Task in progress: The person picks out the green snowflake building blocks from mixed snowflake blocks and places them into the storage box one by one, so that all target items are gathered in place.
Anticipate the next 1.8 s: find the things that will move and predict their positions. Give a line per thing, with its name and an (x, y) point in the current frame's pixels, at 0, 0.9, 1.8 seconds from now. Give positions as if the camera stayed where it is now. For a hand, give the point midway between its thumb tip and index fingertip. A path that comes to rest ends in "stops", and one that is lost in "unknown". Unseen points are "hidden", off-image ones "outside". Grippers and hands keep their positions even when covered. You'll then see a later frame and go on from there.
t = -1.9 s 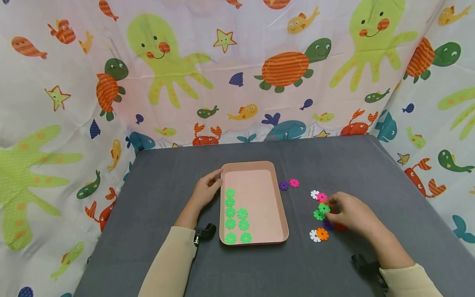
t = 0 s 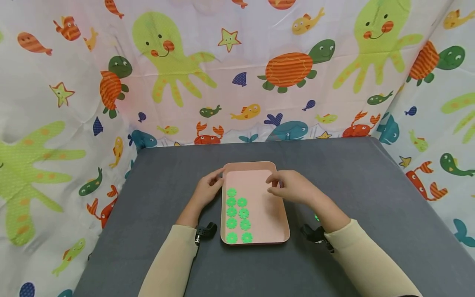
green snowflake block: (317, 217) (321, 215) (291, 191)
right hand: (269, 186) (321, 217) (295, 194)

